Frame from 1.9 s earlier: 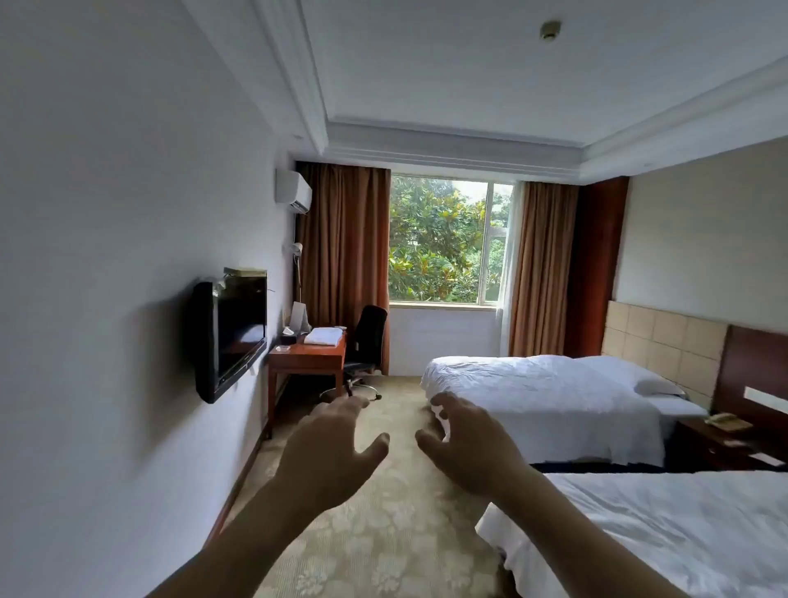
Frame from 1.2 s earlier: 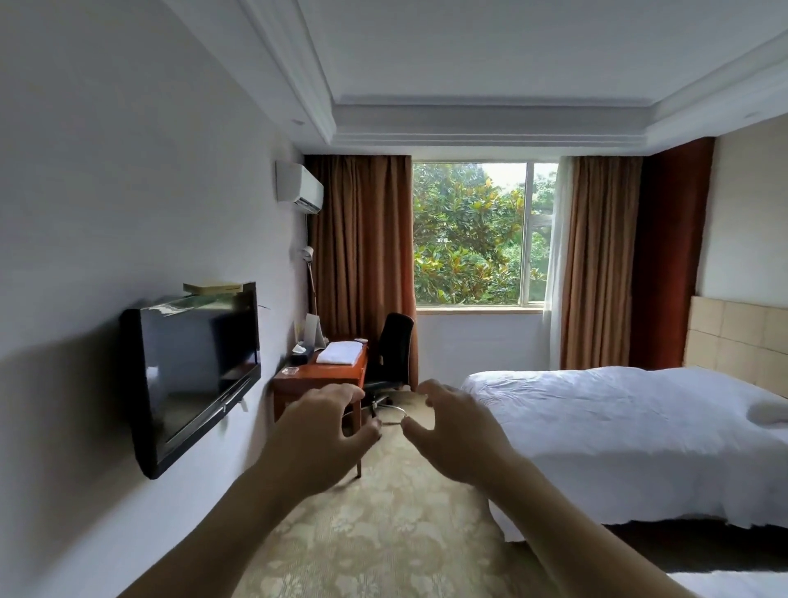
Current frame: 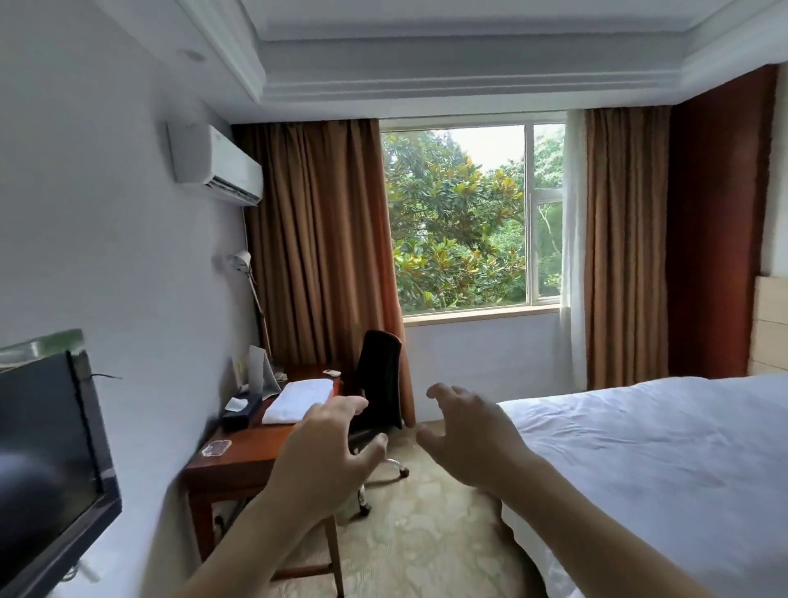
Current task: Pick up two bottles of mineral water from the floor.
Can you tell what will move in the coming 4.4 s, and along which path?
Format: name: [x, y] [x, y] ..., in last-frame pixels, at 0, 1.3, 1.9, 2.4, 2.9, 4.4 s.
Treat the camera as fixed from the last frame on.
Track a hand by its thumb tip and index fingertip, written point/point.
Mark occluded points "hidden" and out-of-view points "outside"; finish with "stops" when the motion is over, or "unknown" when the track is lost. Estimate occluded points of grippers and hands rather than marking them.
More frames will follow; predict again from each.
left hand: [387, 431]/[372, 393] [111, 397]/[94, 387] outside unknown
right hand: [415, 423]/[428, 399] [133, 374]/[137, 360] outside unknown

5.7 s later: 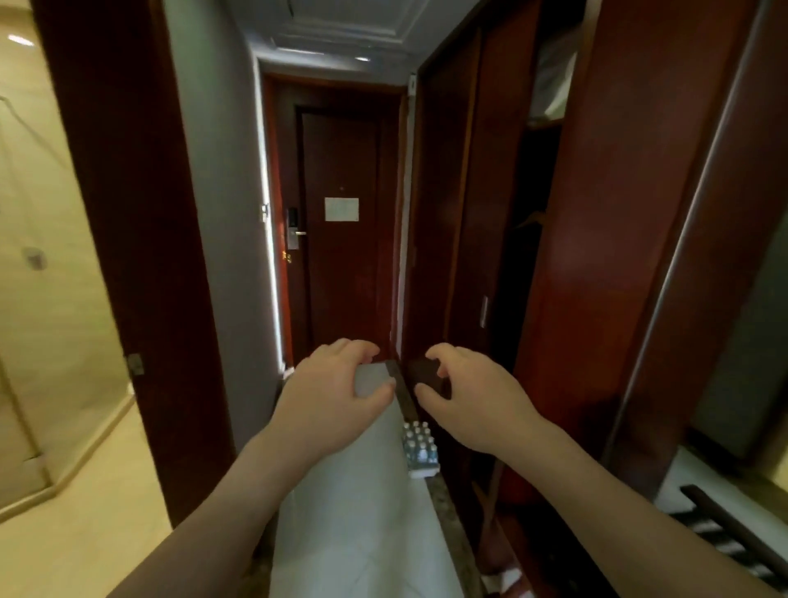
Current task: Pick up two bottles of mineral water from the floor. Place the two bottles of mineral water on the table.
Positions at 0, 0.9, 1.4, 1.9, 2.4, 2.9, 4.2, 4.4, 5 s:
clear water bottle with white cap: hidden hidden [413, 454] [413, 454] [413, 454] [414, 456] [414, 231] [418, 233] [431, 226]
clear water bottle with white cap: hidden hidden [424, 453] [424, 453] [424, 453] [424, 452] [427, 225] [432, 226] [448, 225]
left hand: [395, 376]/[382, 343] [390, 291]/[385, 283] [390, 298]/[390, 292] [405, 344]/[406, 339] [407, 412]/[407, 411] [410, 460]/[414, 451] [418, 224]/[429, 225] [422, 221]/[432, 222] [427, 215]/[448, 224]
right hand: [415, 380]/[424, 351] [403, 291]/[408, 287] [397, 301]/[403, 301] [415, 353]/[420, 355] [415, 424]/[424, 425] [419, 446]/[425, 448] [428, 209]/[432, 212] [429, 205]/[436, 212] [442, 217]/[453, 214]

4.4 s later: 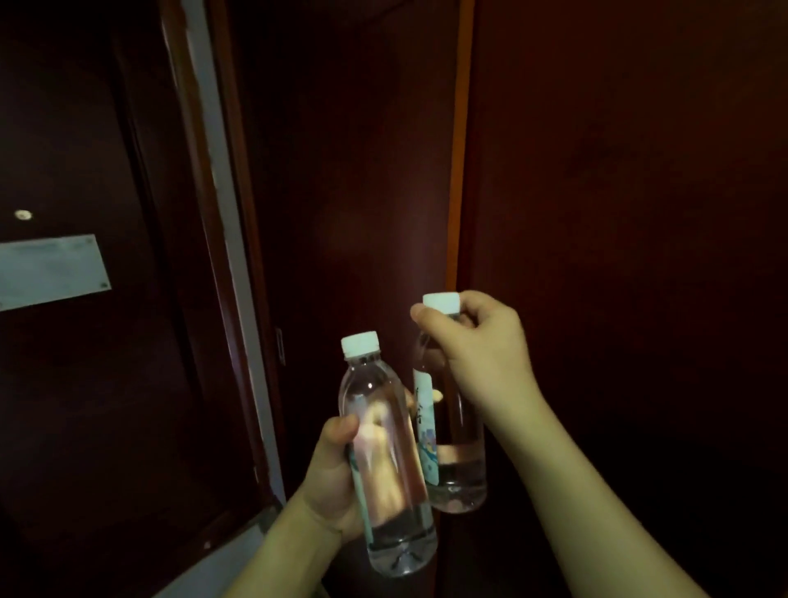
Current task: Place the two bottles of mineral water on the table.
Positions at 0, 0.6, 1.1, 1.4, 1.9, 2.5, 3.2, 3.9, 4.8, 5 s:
clear water bottle with white cap: [385, 462] [455, 419] hidden hidden hidden hidden hidden hidden hidden hidden
clear water bottle with white cap: [448, 409] [573, 421] hidden hidden hidden hidden hidden hidden hidden hidden
left hand: [392, 390]/[436, 385] [463, 405]/[516, 378] unknown
right hand: [408, 306]/[430, 322] [542, 386]/[575, 352] unknown

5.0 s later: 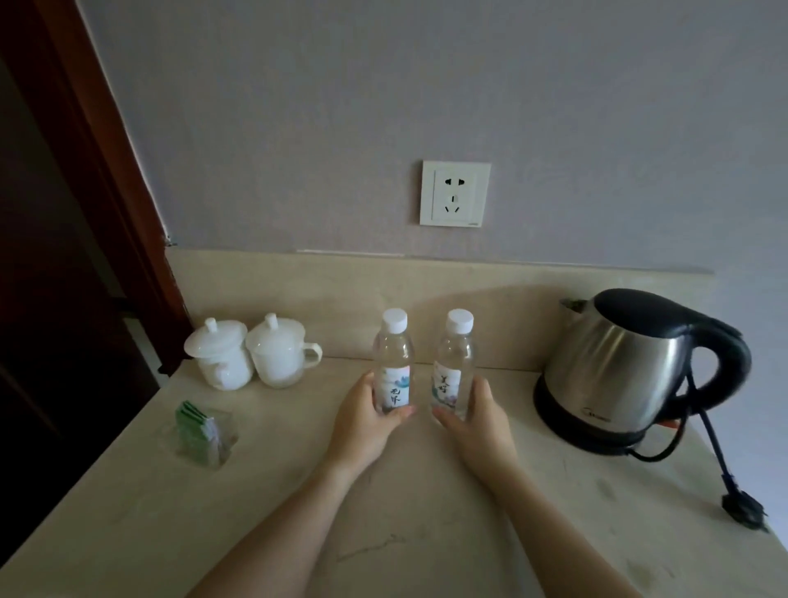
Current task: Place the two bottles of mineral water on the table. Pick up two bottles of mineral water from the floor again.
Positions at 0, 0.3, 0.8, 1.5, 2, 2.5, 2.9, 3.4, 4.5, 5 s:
clear water bottle with white cap: [393, 367] [402, 342] [404, 334] [396, 341] hidden hidden hidden hidden hidden hidden
clear water bottle with white cap: [452, 367] [442, 342] [442, 335] [432, 341] hidden hidden hidden hidden hidden hidden
left hand: [416, 412]/[394, 387] [422, 380]/[399, 361] [425, 374]/[402, 359] [374, 445]/[359, 429] unknown
right hand: [435, 411]/[457, 400] [429, 382]/[441, 366] [429, 375]/[444, 354] [365, 416]/[386, 394] outside unknown

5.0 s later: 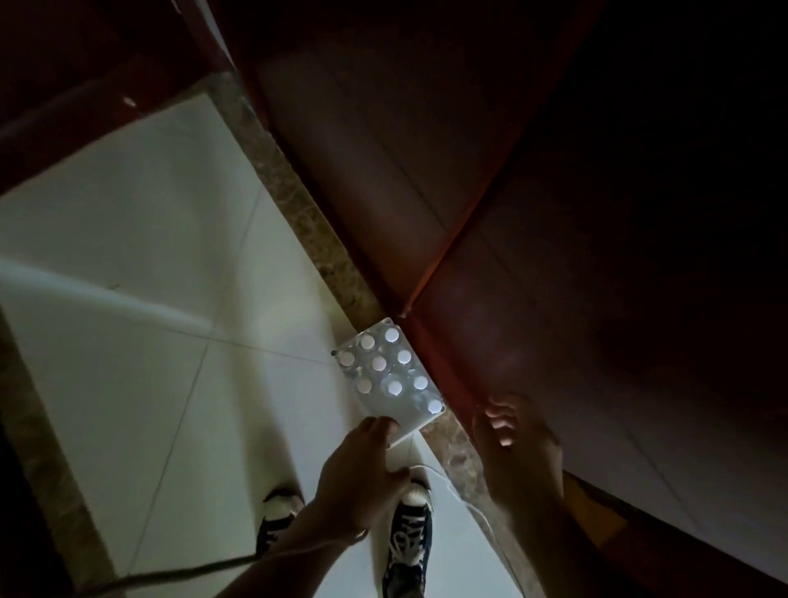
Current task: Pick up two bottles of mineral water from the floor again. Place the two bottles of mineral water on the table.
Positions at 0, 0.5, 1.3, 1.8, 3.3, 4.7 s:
clear water bottle with white cap: [394, 390] [395, 392] [408, 376] hidden hidden hidden
clear water bottle with white cap: [431, 406] [430, 404] [471, 380] hidden hidden hidden
left hand: [416, 468]/[403, 428] [399, 403]/[398, 372] [436, 396]/[410, 346] unknown
right hand: [477, 417]/[487, 404] [415, 414]/[434, 391] [443, 402]/[462, 380] unknown

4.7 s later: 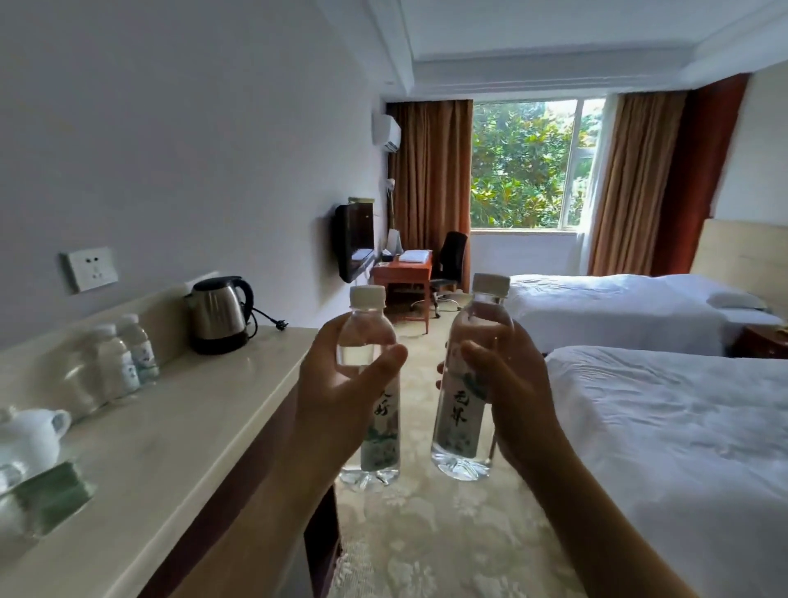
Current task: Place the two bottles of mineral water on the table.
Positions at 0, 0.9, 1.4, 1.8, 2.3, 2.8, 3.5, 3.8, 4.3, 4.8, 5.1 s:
clear water bottle with white cap: [368, 392] [237, 305] [196, 356] [186, 374] [107, 382] [89, 376] [84, 381] [81, 384] [81, 384] hidden hidden
clear water bottle with white cap: [473, 382] [279, 289] [229, 320] [222, 340] [184, 333] [163, 333] [161, 335] [162, 333] [162, 333] hidden hidden
left hand: [403, 345]/[389, 327] [252, 295]/[228, 284] [203, 352]/[173, 344] [209, 374]/[182, 386] [142, 395]/[123, 395] [121, 387]/[91, 387] [115, 397]/[86, 396] [142, 392]/[95, 405] [145, 361]/[138, 364] outside unknown
right hand: [463, 345]/[467, 309] [268, 289]/[268, 274] [217, 335]/[212, 316] [223, 369]/[214, 355] [184, 359]/[185, 349] [168, 360]/[165, 348] [167, 361]/[161, 352] [171, 363]/[167, 343] [157, 352]/[146, 341] outside unknown

